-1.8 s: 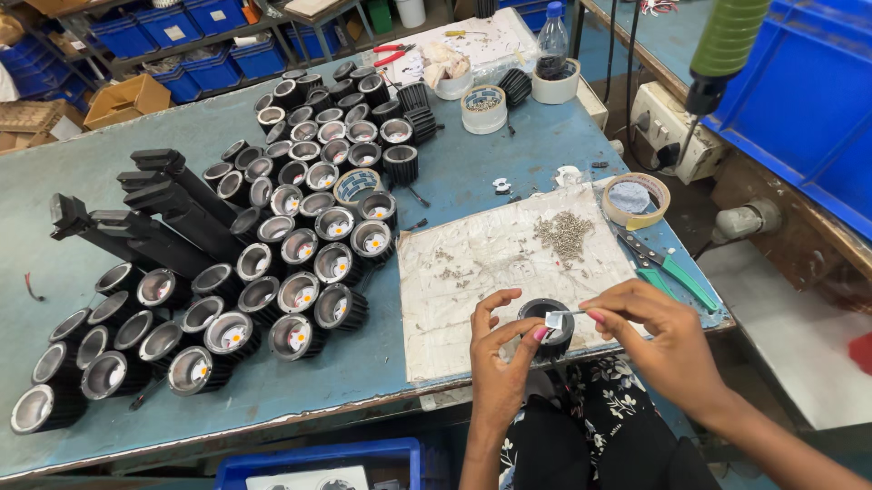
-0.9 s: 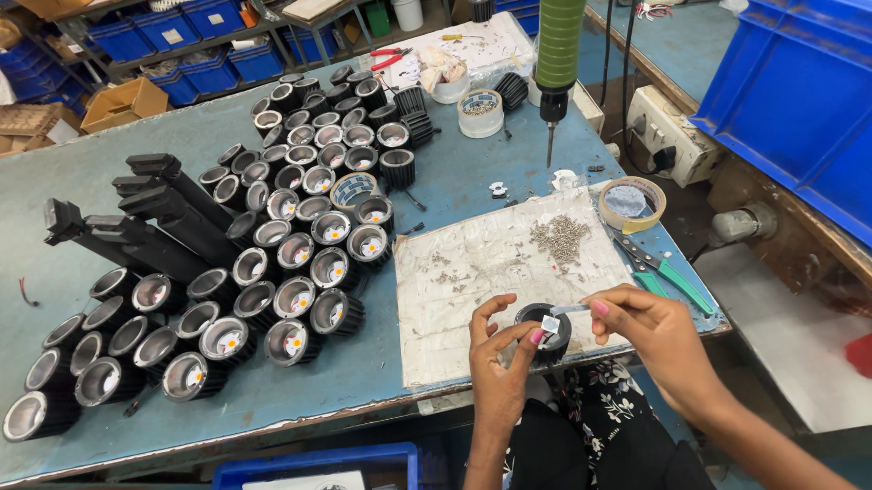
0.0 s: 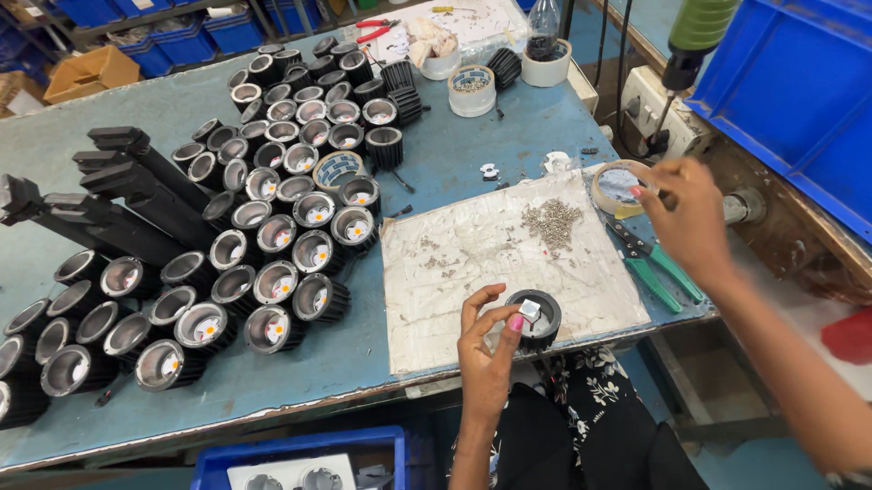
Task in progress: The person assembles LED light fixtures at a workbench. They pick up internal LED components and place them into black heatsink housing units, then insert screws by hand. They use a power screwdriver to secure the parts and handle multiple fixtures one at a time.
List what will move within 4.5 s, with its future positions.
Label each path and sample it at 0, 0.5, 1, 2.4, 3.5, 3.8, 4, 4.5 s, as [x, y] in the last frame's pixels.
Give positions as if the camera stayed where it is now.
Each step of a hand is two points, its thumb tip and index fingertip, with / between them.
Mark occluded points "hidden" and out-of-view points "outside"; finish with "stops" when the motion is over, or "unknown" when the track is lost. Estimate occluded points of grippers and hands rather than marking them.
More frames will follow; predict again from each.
black heatsink housing: [534, 318] [533, 320] [533, 320] [541, 338] stops
square LED chip: [530, 309] [529, 305] [530, 304] [554, 335] [541, 335] stops
left hand: [522, 318]/[526, 308] [553, 343]/[526, 309] [553, 344]/[518, 308] [564, 367]/[522, 333] [560, 366]/[529, 330] stops
right hand: [634, 195]/[635, 176] [593, 319]/[583, 299] [602, 328]/[595, 324] [565, 344]/[567, 346] [554, 337]/[555, 327] [547, 340]/[557, 335] [551, 336]/[553, 332] [551, 340]/[559, 327]

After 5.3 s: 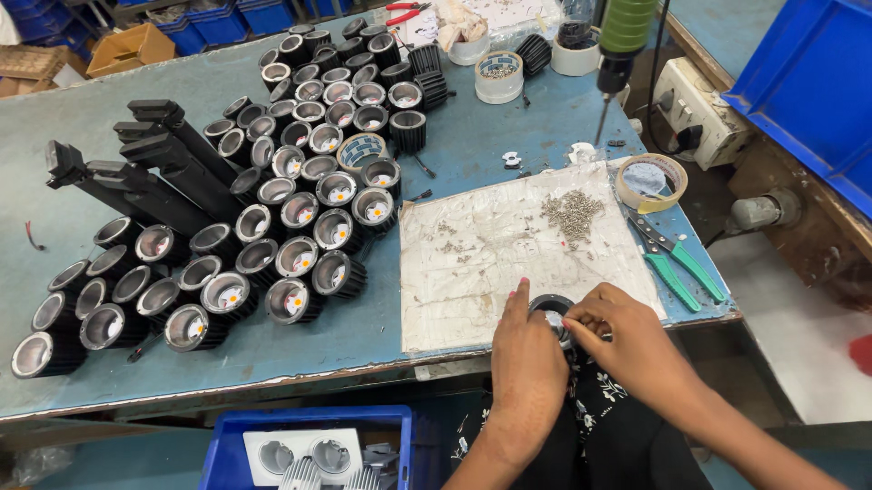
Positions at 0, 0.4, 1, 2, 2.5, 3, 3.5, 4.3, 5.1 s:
left hand: [547, 334]/[541, 325] [549, 331]/[545, 326] [541, 326]/[538, 328] [556, 343]/[529, 328] [562, 364]/[547, 317] [557, 364]/[543, 328] [558, 364]/[543, 322] [550, 369]/[536, 341] [552, 361]/[536, 333]
right hand: [567, 327]/[568, 321] [573, 322]/[569, 318] [569, 329]/[564, 326] [561, 330]/[568, 322] [560, 314]/[570, 318] [562, 322]/[572, 324] [593, 350]/[553, 322] [594, 356]/[552, 329] [585, 347]/[557, 326]

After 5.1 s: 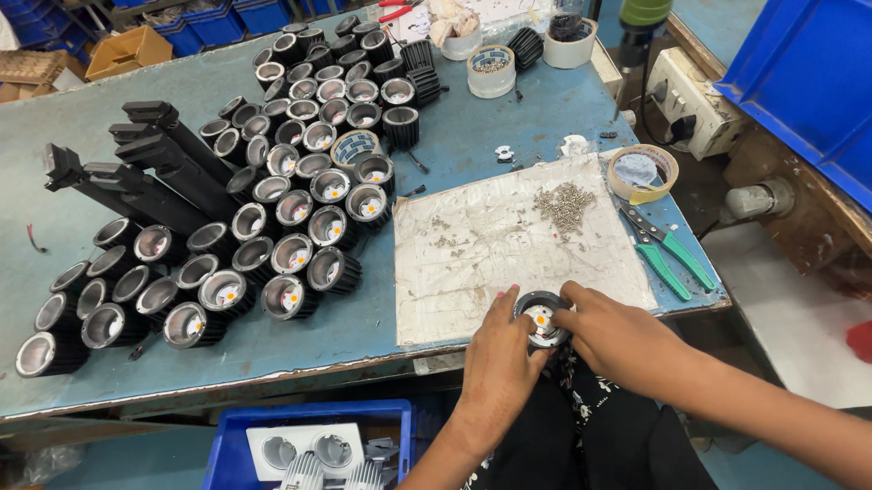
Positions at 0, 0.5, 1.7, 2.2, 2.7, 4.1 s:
white plastic LED holder: [504, 152] [504, 152] [527, 209] [566, 278] [553, 272] hidden
left hand: [545, 354]/[529, 327] [553, 353]/[530, 320] [553, 346]/[508, 300] [557, 345]/[510, 298] [559, 347]/[512, 301] [560, 347]/[522, 304]
right hand: [577, 340]/[549, 320] [585, 341]/[537, 315] [540, 200]/[548, 209] [575, 292]/[581, 271] [569, 294]/[561, 259] [570, 325]/[540, 308]

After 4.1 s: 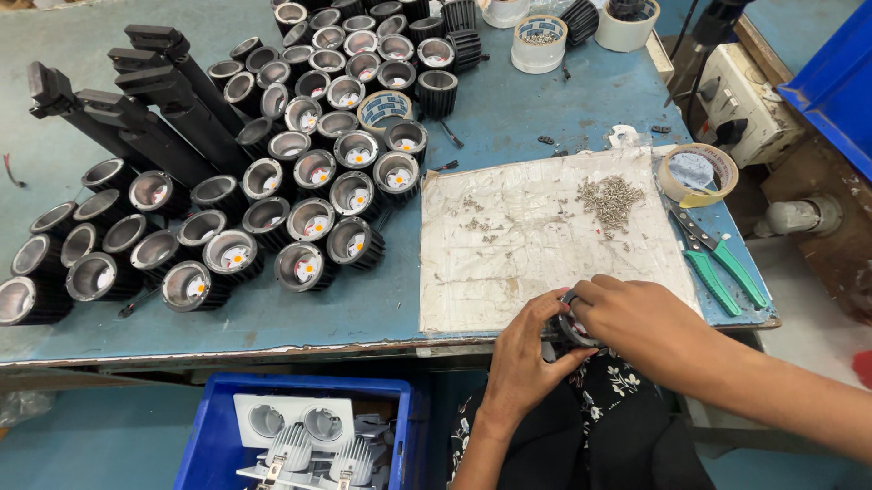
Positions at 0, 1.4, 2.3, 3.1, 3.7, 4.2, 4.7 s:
left hand: [595, 353]/[561, 304] [577, 352]/[578, 312] [582, 357]/[574, 311] [583, 356]/[572, 318] stops
right hand: [610, 332]/[578, 310] [594, 360]/[591, 308] [637, 282]/[622, 278] [636, 282]/[623, 281] [637, 283]/[624, 281] [622, 266]/[611, 262] [497, 233]/[494, 228]

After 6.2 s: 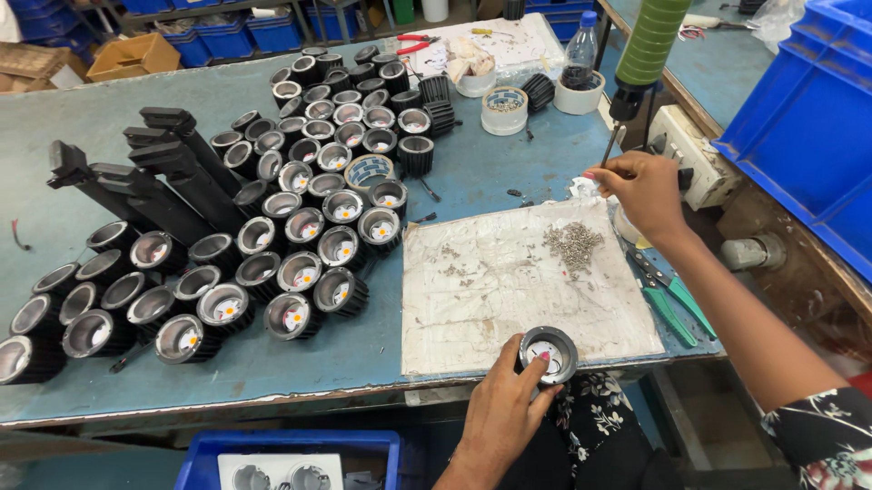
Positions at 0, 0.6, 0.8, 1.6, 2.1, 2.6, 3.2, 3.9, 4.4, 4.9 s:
black heatsink housing: [548, 355] [547, 356] [547, 355] [550, 353] [554, 355] [550, 350] [550, 346] [551, 347] [551, 344] [555, 337]
white plastic LED holder: [545, 358] [544, 359] [544, 358] [546, 356] [550, 358] [545, 353] [546, 349] [547, 348] [545, 346] [550, 341]
green power screwdriver: [647, 48] [691, 55] [702, 64] [671, 80] [654, 108] [648, 205] [598, 228] [583, 226] [567, 236] [545, 211]
small metal screw: [598, 173] [618, 186] [619, 203] [608, 208] [618, 207] [568, 312] [525, 331] [521, 330] hidden hidden
left hand: [559, 391]/[543, 361] [559, 390]/[543, 361] [559, 389]/[544, 357] [559, 388]/[543, 360] [562, 391]/[548, 361] [569, 386]/[543, 356] [565, 377]/[545, 350] [562, 376]/[544, 350] [560, 376]/[544, 346] [571, 368]/[550, 344]
right hand: [589, 174]/[594, 171] [612, 189]/[639, 186] [615, 206]/[638, 197] [609, 212]/[616, 202] [718, 56]/[679, 54] [772, 144]/[686, 164] [662, 226]/[612, 225] [640, 228]/[597, 221] [634, 236]/[592, 233] [647, 136]/[616, 159]

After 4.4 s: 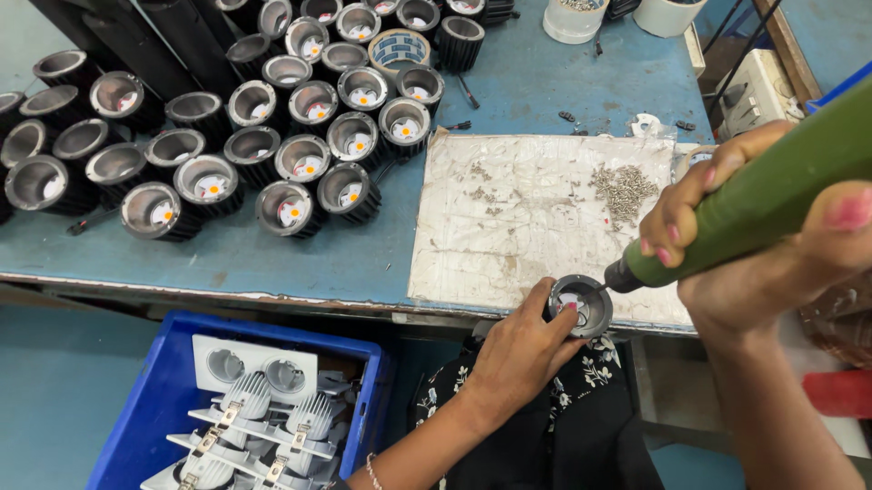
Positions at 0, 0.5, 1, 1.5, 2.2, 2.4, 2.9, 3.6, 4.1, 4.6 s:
black heatsink housing: [579, 308] [586, 301] [591, 279] stops
white plastic LED holder: [574, 309] [579, 305] [587, 279] stops
green power screwdriver: [763, 197] [767, 131] [756, 93] [811, 117] [868, 168] outside outside outside outside outside
small metal screw: hidden hidden hidden hidden hidden hidden [613, 345] [623, 349] [637, 353] [668, 365]
left hand: [581, 344]/[571, 309] [595, 338]/[578, 307] [608, 320]/[581, 253] [516, 197]/[513, 197] [515, 188]/[515, 187] [547, 209]/[535, 211] [609, 345]/[581, 293] [614, 352]/[597, 311] [633, 359]/[631, 325] [598, 331]/[579, 202]
right hand: [851, 220]/[716, 194] outside/[775, 94] [844, 9]/[783, 63] outside outside outside outside outside outside outside

